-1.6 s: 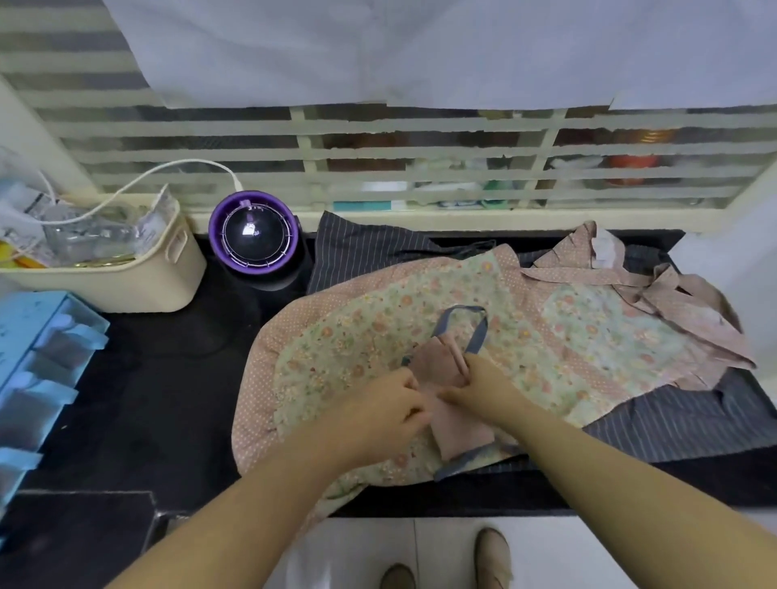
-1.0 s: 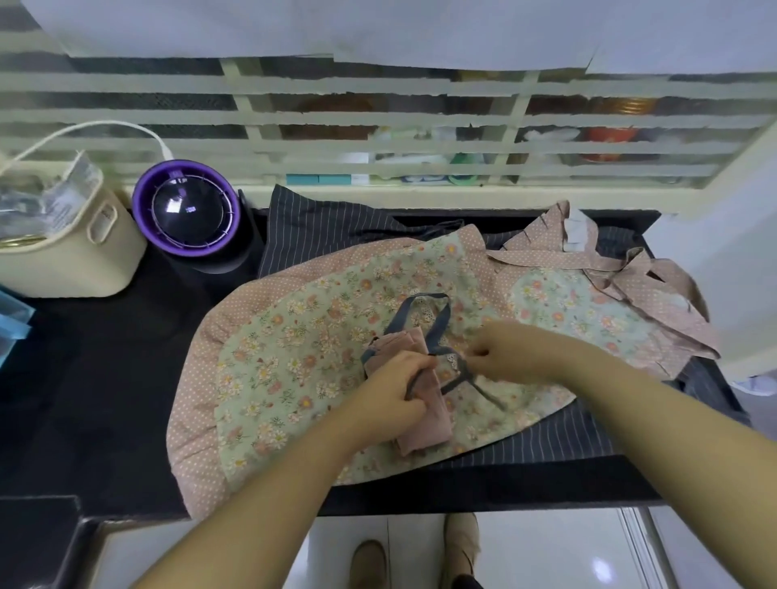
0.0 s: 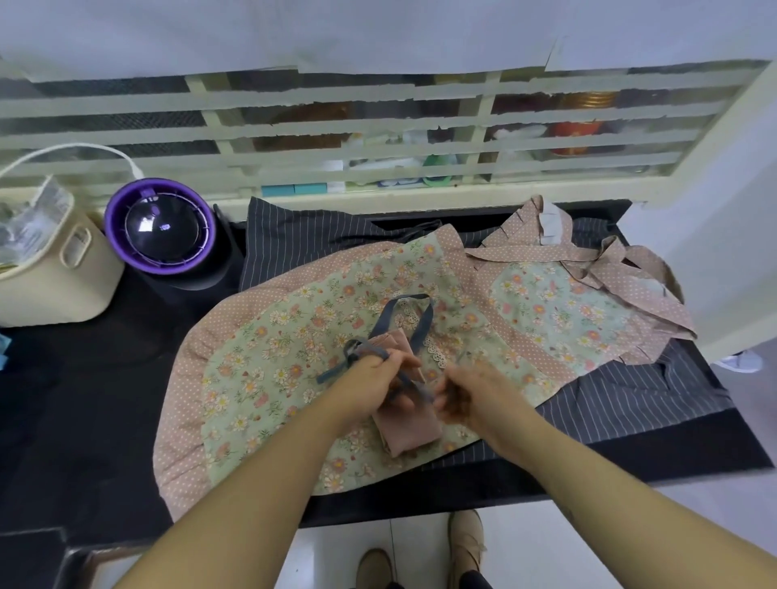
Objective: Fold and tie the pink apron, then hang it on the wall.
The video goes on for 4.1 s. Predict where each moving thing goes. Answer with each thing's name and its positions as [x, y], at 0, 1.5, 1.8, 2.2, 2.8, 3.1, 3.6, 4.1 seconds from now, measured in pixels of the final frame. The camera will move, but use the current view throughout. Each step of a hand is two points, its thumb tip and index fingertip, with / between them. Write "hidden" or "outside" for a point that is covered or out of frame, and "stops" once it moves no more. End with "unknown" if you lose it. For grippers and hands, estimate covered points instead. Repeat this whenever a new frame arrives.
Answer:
pink apron with blue straps: [402, 396] [402, 387] [404, 392] [410, 394] [403, 391] [400, 394] [396, 397] [392, 381]
left hand: [399, 351]/[420, 371] [387, 365]/[388, 372] [405, 351]/[410, 374] [417, 369]/[417, 369] [413, 367]/[422, 396] [406, 359]/[422, 380] [404, 360]/[421, 376] [409, 407]/[414, 338]
right hand: [443, 364]/[434, 393] [437, 352]/[425, 380] [428, 368]/[429, 396] [402, 327]/[406, 372] [425, 371]/[420, 351] [451, 375]/[451, 379] [444, 423]/[432, 411] [409, 374]/[418, 389]

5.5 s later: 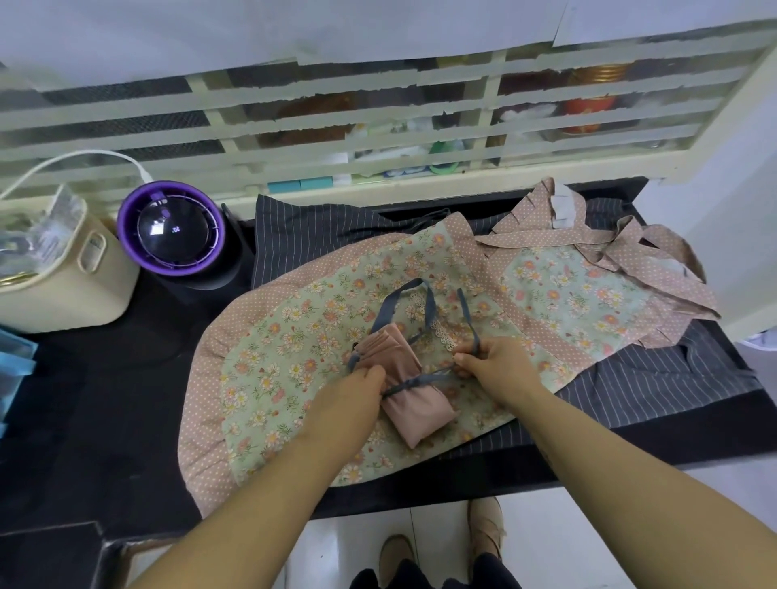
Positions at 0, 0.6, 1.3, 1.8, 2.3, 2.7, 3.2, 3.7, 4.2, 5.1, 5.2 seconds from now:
pink apron with blue straps: [404, 386] [409, 385] [294, 207] hidden hidden hidden hidden hidden hidden hidden hidden
left hand: [376, 384]/[377, 386] [401, 366]/[364, 315] [272, 212]/[303, 84] outside unknown
right hand: [457, 352]/[454, 353] [408, 308]/[426, 316] outside unknown

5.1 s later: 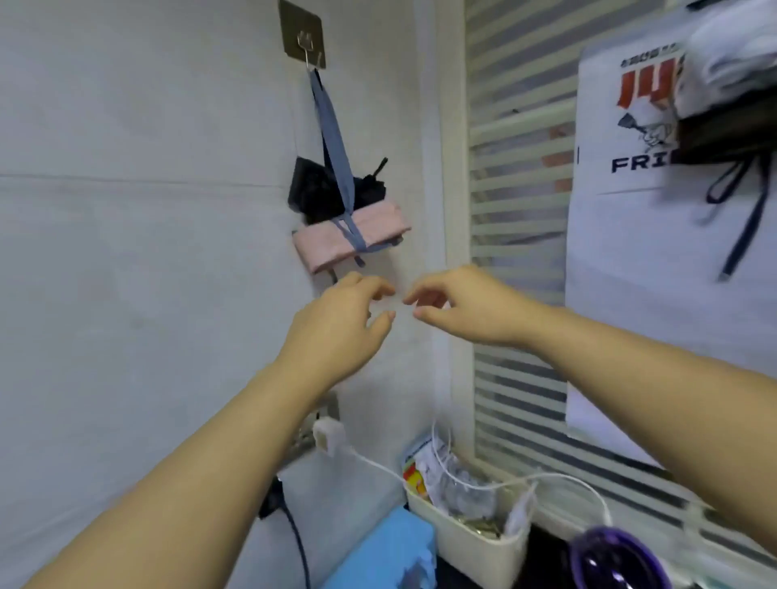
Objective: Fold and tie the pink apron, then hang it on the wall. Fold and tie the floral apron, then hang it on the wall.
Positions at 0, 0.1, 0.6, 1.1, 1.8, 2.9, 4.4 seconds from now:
left hand: [392, 302]/[395, 281] [442, 360]/[445, 342] outside outside outside outside outside
right hand: [411, 306]/[398, 297] [449, 373]/[438, 363] outside unknown

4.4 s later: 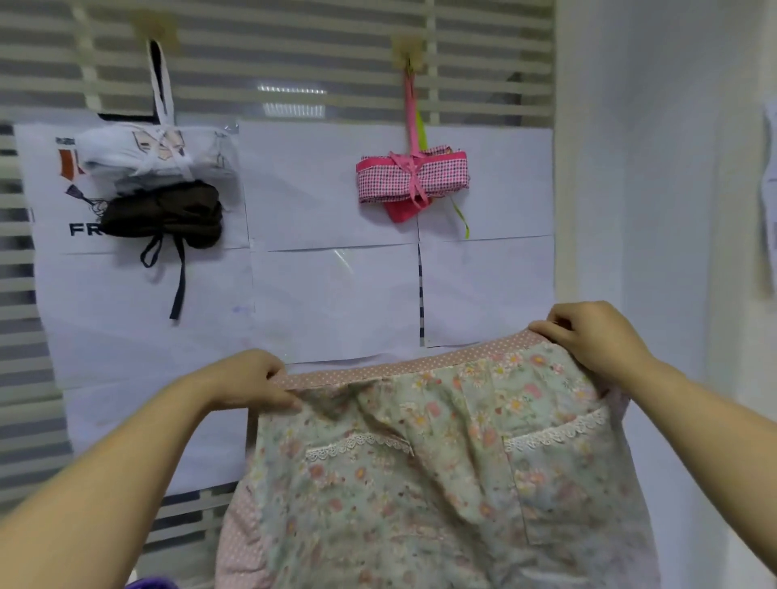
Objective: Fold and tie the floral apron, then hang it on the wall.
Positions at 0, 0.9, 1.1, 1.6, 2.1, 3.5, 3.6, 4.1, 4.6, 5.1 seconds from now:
floral apron with pink dotted trim: [443, 474] [410, 476] [399, 473] [382, 438] outside outside outside outside outside outside
left hand: [304, 408]/[270, 389] [266, 407]/[247, 393] [263, 370]/[242, 376] [228, 351]/[240, 349] outside outside outside [351, 482]/[340, 493] [331, 511]/[335, 522] outside/[398, 579]
right hand: [529, 322]/[553, 341] [563, 345]/[555, 350] [559, 356]/[549, 356] [533, 331]/[510, 326] outside outside outside [451, 455]/[446, 432] [443, 523]/[437, 498] outside

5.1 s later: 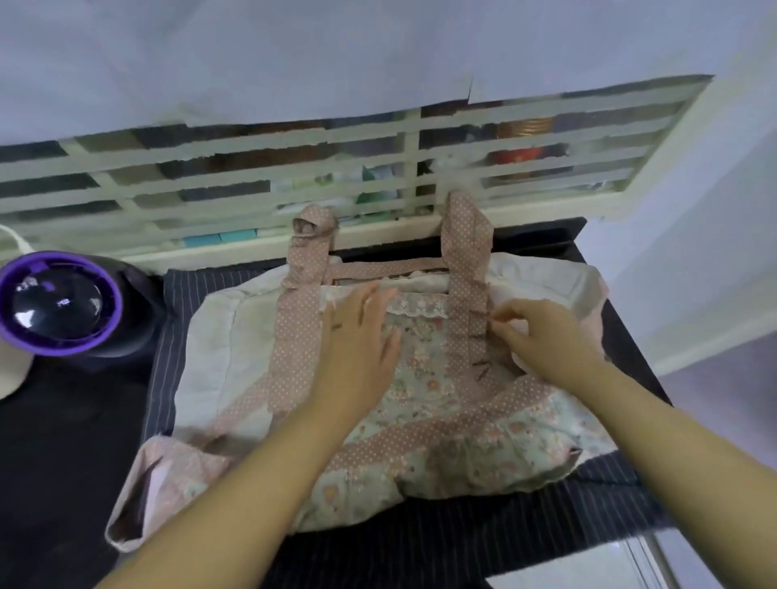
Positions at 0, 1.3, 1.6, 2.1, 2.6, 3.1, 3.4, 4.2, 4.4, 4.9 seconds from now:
floral apron with pink dotted trim: [401, 389] [391, 396] [391, 395] [396, 403] [386, 402] [388, 393] [390, 388] [398, 390] [412, 390] [420, 385]
left hand: [397, 323]/[389, 282] [483, 509]/[471, 439] [502, 543]/[500, 447] [500, 539]/[500, 443] [504, 535]/[509, 435] [541, 476]/[532, 442] [540, 488]/[529, 462] [554, 482]/[550, 453] [626, 438]/[583, 428] [627, 450]/[603, 438]
right hand: [492, 323]/[491, 319] [674, 453]/[669, 456] [661, 466]/[671, 451] [711, 357]/[712, 328] [608, 434]/[592, 419] [550, 438]/[545, 430] [562, 433]/[542, 407] [693, 437]/[662, 423] [669, 446]/[652, 410] [739, 480]/[708, 477]

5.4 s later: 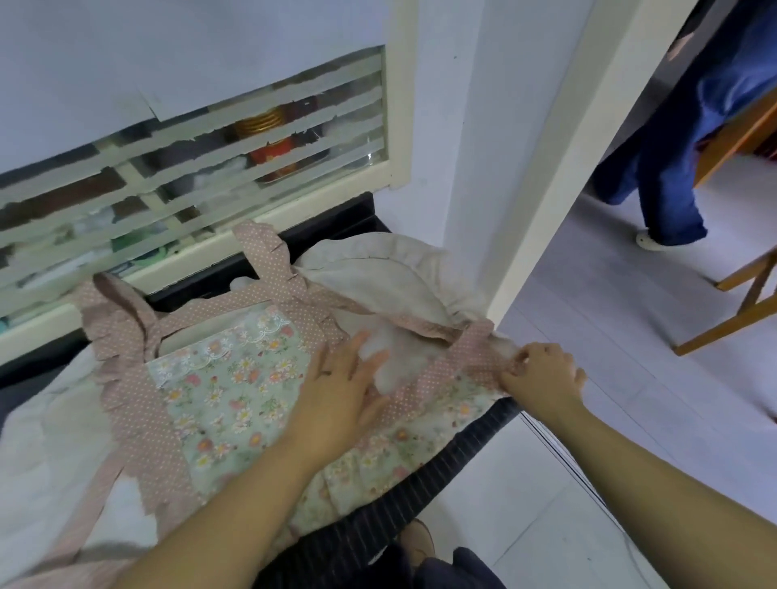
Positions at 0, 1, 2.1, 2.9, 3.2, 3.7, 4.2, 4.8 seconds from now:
floral apron with pink dotted trim: [249, 407] [238, 442] [139, 508] [153, 546] [182, 529] [234, 494] [200, 457] [197, 430]
left hand: [386, 392]/[378, 360] outside outside outside outside [125, 485]/[106, 471] [47, 375]/[57, 374] [44, 323]/[39, 315]
right hand: [507, 373]/[515, 371] outside/[133, 553] outside outside [178, 465]/[188, 434] [269, 388]/[282, 375] [205, 306]/[209, 308] [194, 258]/[194, 246]

